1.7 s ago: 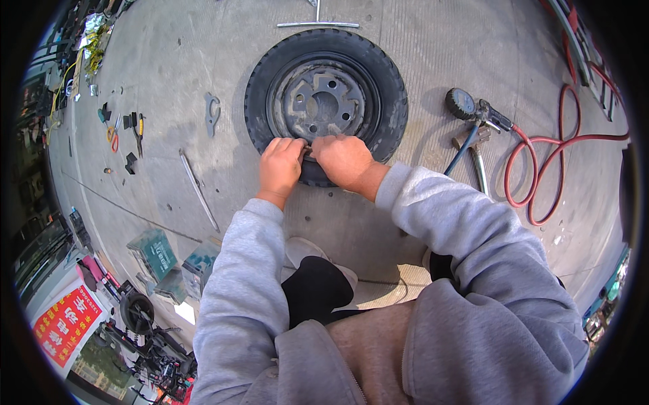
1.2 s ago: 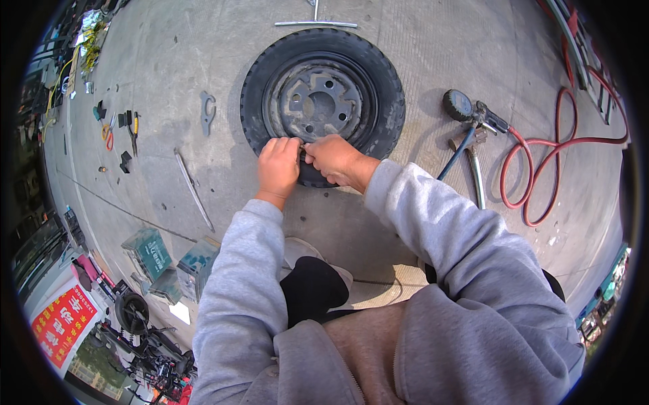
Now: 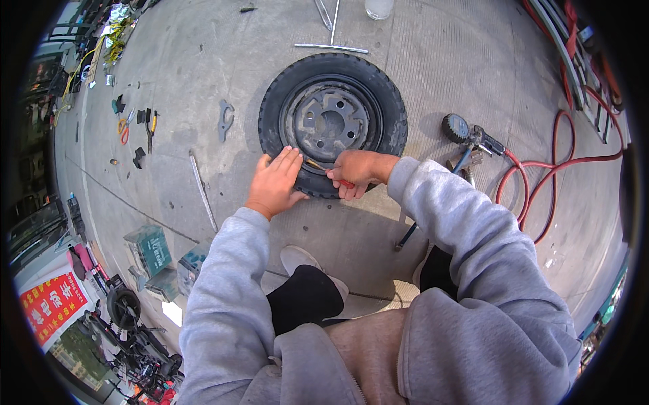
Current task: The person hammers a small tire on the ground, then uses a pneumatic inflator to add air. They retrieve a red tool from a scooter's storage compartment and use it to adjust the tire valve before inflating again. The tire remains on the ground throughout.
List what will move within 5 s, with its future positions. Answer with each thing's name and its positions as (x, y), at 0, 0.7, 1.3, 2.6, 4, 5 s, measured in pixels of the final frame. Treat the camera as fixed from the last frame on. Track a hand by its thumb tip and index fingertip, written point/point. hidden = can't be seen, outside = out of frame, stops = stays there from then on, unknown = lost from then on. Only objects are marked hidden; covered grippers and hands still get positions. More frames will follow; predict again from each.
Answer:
red-handled valve tool: (343, 181) (358, 158) (350, 160) hidden hidden hidden
left hand: (302, 196)/(300, 156) (340, 162)/(337, 151) (340, 161)/(341, 155) (334, 194)/(334, 153) (348, 170)/(346, 147) (341, 166)/(339, 153)
right hand: (326, 169)/(336, 186) (360, 163)/(364, 153) (349, 163)/(361, 159) (391, 232)/(383, 220) (361, 165)/(364, 153) (481, 164)/(482, 136)

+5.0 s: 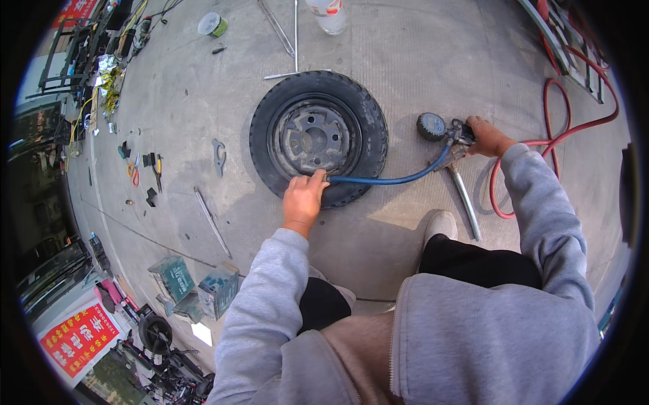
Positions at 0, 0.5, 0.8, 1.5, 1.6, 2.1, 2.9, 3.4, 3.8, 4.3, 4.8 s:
tire inflator gun with gauge and blue hose: (456, 132) (456, 132) (456, 131) (463, 154) (463, 168) (463, 173) (468, 155) (461, 111) (461, 111) (457, 108) (455, 109)
metal-handled hammer: (459, 187) (459, 187) (459, 187) (459, 187) (459, 187) (459, 187) (459, 187) (457, 178) (460, 182) (471, 215) (471, 215)
left hand: (326, 183)/(322, 172) (327, 183)/(322, 172) (327, 183)/(323, 171) (334, 189)/(328, 172) (335, 190)/(329, 173) (334, 190)/(331, 175) (330, 189)/(320, 171) (331, 214)/(310, 172) (343, 208)/(321, 167) (329, 181)/(327, 170) (328, 180)/(328, 168)
right hand: (471, 154)/(468, 126) (471, 152)/(468, 127) (471, 151)/(467, 127) (477, 172)/(478, 151) (474, 186)/(476, 163) (472, 196)/(474, 171) (475, 174)/(479, 150) (452, 177)/(469, 169) (463, 201)/(472, 197) (382, 180)/(374, 156) (348, 181)/(353, 171)

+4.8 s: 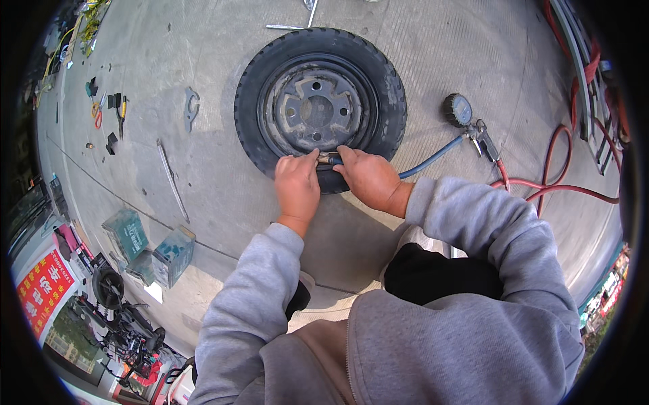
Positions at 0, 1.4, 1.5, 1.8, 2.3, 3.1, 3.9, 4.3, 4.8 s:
right hand: (337, 169)/(346, 159) (471, 153)/(484, 138) stops

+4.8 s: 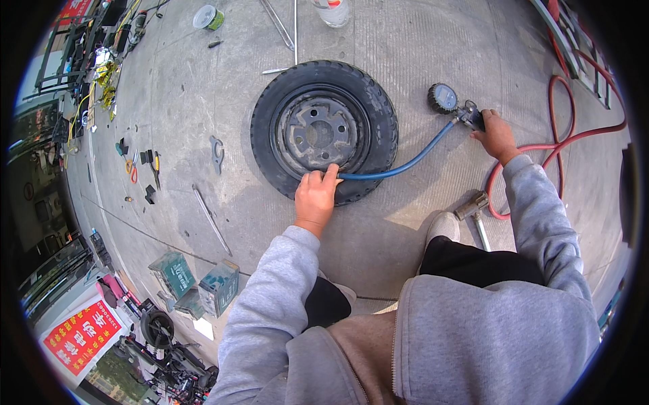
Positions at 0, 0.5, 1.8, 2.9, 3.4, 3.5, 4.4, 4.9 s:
tire inflator gun with gauge and blue hose: (467, 112) (466, 112) (467, 133) (471, 132) (470, 133) (469, 131) (468, 138) (468, 137)
right hand: (475, 135)/(483, 117) (475, 134)/(483, 117) (473, 158)/(483, 136) (349, 178)/(351, 170) (346, 176)/(349, 165) (348, 177)/(354, 166) (343, 178)/(354, 171) (477, 156)/(486, 132)

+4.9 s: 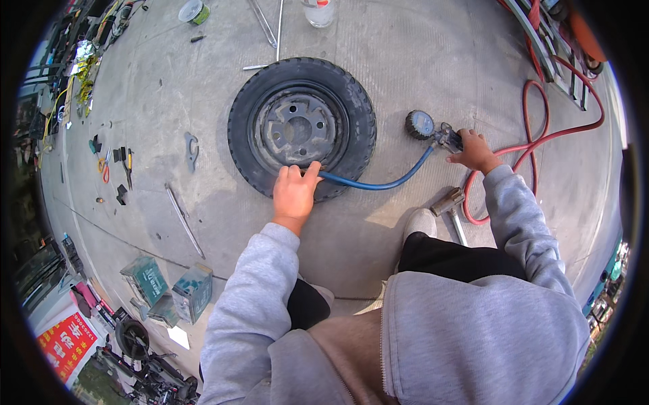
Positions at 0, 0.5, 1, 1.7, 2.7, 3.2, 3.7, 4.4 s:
right hand: (451, 155)/(461, 132) (450, 159)/(457, 134) (447, 151)/(454, 129) (336, 179)/(347, 182) (455, 163)/(464, 137) (451, 162)/(456, 137) unknown

